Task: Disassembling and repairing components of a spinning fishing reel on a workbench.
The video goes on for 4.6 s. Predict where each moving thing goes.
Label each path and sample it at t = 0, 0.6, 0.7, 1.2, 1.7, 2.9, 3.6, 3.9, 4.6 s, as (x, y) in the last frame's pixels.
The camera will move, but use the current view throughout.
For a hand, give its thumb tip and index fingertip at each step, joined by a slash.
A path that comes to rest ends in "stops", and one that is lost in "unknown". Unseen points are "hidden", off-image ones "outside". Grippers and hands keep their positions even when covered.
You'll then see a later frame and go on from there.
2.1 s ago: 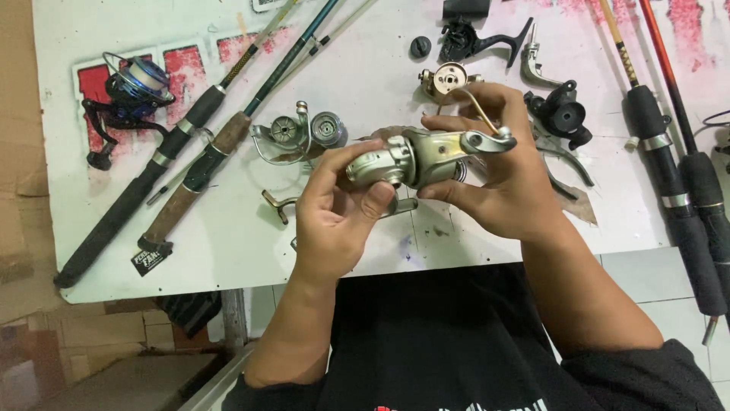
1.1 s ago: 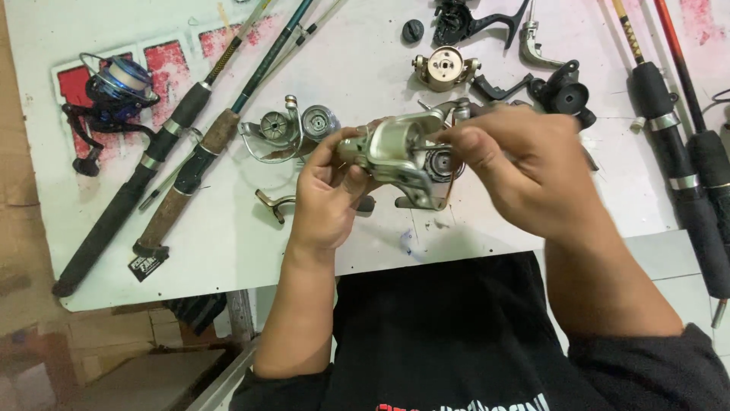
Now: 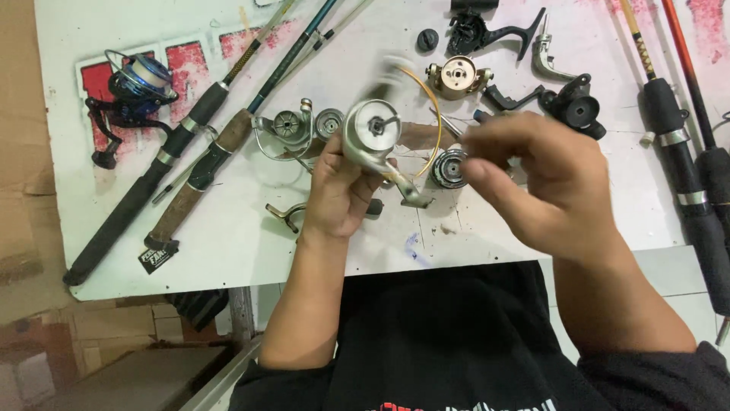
silver spinning reel body: (382, 169) (388, 186) (384, 190) (356, 154) (377, 170) (379, 172) (378, 179) (385, 181) hidden
silver rotor with gold bail wire: (374, 129) (376, 147) (376, 150) (391, 136) (425, 152) (430, 155) (429, 172) (433, 177) (391, 169)
left hand: (355, 158)/(361, 124) (371, 165)/(367, 118) (355, 166)/(371, 113) (354, 160)/(353, 130) (390, 191)/(368, 157) (405, 191)/(388, 150) (400, 198)/(386, 162) (410, 208)/(399, 162) (361, 186)/(369, 135)
right hand: (466, 173)/(469, 149) (408, 219)/(428, 157) (407, 215)/(428, 164) (444, 156)/(434, 108) (441, 189)/(438, 126) (435, 195)/(429, 144) (430, 190)/(429, 165) (426, 215)/(435, 151) (385, 192)/(428, 132)

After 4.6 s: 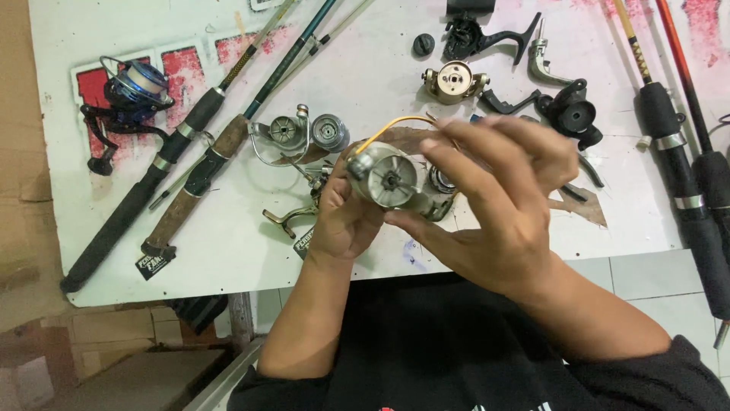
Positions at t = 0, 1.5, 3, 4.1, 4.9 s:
silver spinning reel body: hidden hidden (373, 168) (377, 190) (364, 165)
silver rotor with gold bail wire: (389, 179) (394, 192) (484, 118) (419, 161) (462, 151)
left hand: (359, 196)/(367, 144) (380, 183)/(370, 152) (360, 188)/(357, 146) (375, 202)/(379, 163) (342, 168)/(347, 124)
right hand: (383, 204)/(425, 145) (393, 219)/(401, 160) (514, 130)/(471, 102) (406, 208)/(412, 148) (457, 187)/(483, 125)

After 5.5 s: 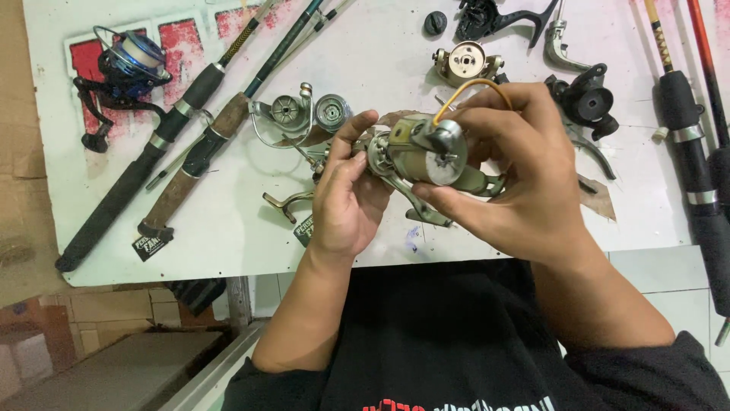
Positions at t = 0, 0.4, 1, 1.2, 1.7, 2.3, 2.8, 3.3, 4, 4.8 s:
silver spinning reel body: (379, 156) hidden hidden hidden hidden hidden hidden hidden (396, 179) (406, 180)
silver rotor with gold bail wire: (428, 152) (409, 159) (402, 170) (400, 169) (403, 168) (404, 166) (402, 177) (402, 186) (452, 154) (459, 153)
left hand: (364, 159)/(375, 112) (367, 158)/(381, 112) (362, 160)/(384, 125) (363, 163)/(374, 128) (382, 180)/(380, 127) (384, 178)/(376, 144) (387, 193)/(374, 146) (393, 198)/(376, 159) (435, 202)/(404, 155) (432, 201)/(416, 156)
right hand: (417, 188)/(455, 118) (406, 188)/(421, 127) (399, 193)/(410, 135) (404, 201)/(411, 137) (404, 197)/(414, 134) (406, 194)/(413, 131) (405, 205)/(406, 142) (406, 215)/(404, 154) (447, 202)/(440, 129) (470, 189)/(460, 140)

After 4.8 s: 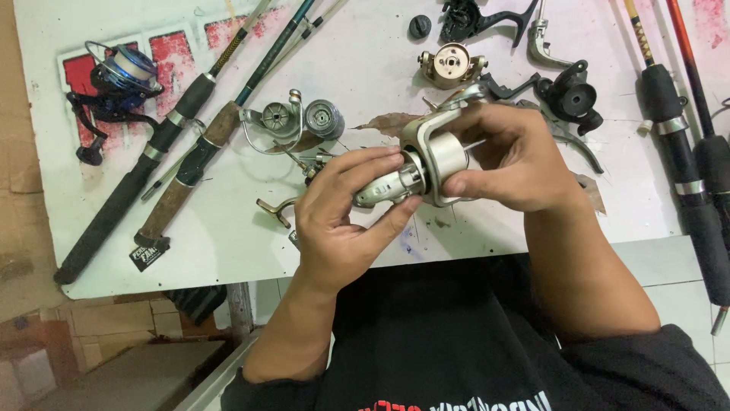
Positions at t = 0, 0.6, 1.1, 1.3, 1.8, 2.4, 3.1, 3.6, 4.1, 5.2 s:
silver spinning reel body: (389, 185) (393, 211) (395, 228) (396, 234) (411, 244) hidden hidden hidden hidden hidden
silver rotor with gold bail wire: (440, 156) (384, 162) (382, 166) (378, 170) (385, 180) (387, 184) (384, 194) (381, 194) (381, 185) (369, 170)
left hand: (416, 204)/(397, 162) (360, 174)/(348, 123) (362, 176)/(356, 125) (353, 172)/(365, 125) (366, 185)/(362, 128) (367, 183)/(362, 133) (353, 170)/(349, 163) (363, 188)/(341, 164) (346, 186)/(337, 156) (352, 197)/(339, 150)
right hand: (453, 192)/(442, 143) (387, 193)/(410, 131) (384, 191)/(393, 134) (366, 192)/(404, 135) (382, 206)/(398, 154) (378, 212)/(404, 158) (374, 219)/(399, 170) (376, 217)/(391, 161) (378, 214)/(400, 156) (387, 191)/(397, 183)

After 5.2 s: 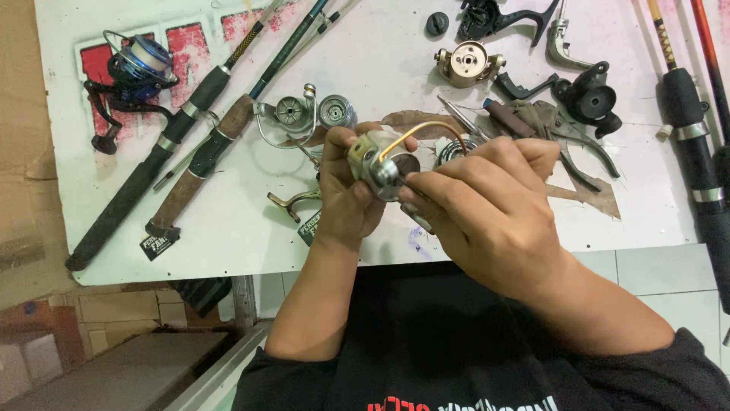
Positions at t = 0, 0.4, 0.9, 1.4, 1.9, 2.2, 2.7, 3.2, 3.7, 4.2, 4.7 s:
silver spinning reel body: hidden hidden hidden hidden hidden (373, 161) (399, 193) (390, 181) (381, 169) (372, 158) (326, 158)
silver rotor with gold bail wire: (383, 164) (389, 157) (394, 166) (395, 169) (405, 162) (407, 158) (401, 159) (401, 169) (411, 148) (401, 144) (346, 146)
left hand: (365, 192)/(353, 144) (380, 190)/(347, 103) (380, 189)/(367, 107) (363, 153)/(385, 129) (351, 178)/(397, 115) (394, 194)/(393, 116) (379, 185)/(394, 121) (360, 143)/(390, 135) (361, 145)/(388, 127) (390, 173)/(382, 124) (328, 162)/(323, 123)
right hand: (401, 187)/(412, 179) (411, 173)/(422, 174) (421, 175)/(432, 175) (414, 184)/(420, 174) (421, 172)/(430, 164) (430, 162)/(442, 156) (429, 166)/(434, 152) (400, 198)/(405, 145) (390, 189)/(439, 104) (431, 162)/(437, 104) (465, 195)/(449, 143)

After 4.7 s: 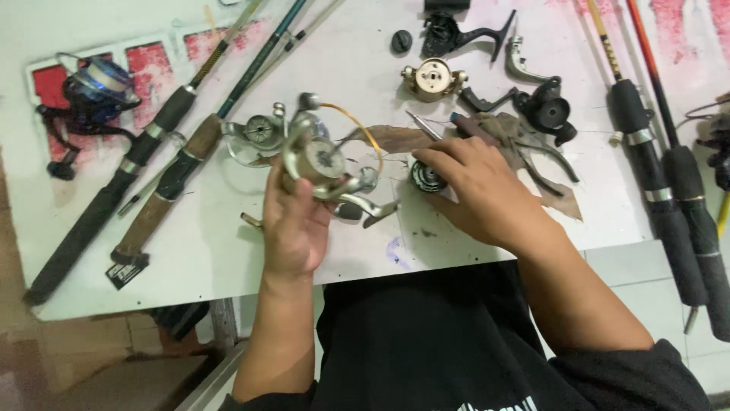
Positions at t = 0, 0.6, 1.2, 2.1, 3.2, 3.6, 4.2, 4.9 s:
silver spinning reel body: (299, 174) (311, 191) (327, 205) (240, 222) (313, 210) (317, 209) (314, 197) (308, 195)
silver rotor with gold bail wire: (318, 161) (345, 179) (346, 189) (221, 196) (304, 184) (314, 183) (346, 194) (342, 191)
dark reel spool: (429, 175) (463, 142) (457, 152) (422, 177) stops
small metal rotor nut: hidden hidden hidden hidden hidden hidden (436, 169) (392, 188)
left hand: (301, 178)/(295, 139) (339, 209)/(319, 150) (323, 211)/(322, 149) (204, 220)/(219, 158) (281, 201)/(293, 146) (293, 199)/(296, 151) (325, 215)/(323, 161) (324, 215)/(318, 159)
right hand: (437, 204)/(419, 154) (489, 162)/(489, 99) (490, 163)/(475, 105) (529, 125)/(526, 107) (474, 147)/(468, 141) (470, 142)/(468, 142) (447, 178)/(447, 166) (399, 206)/(397, 182)

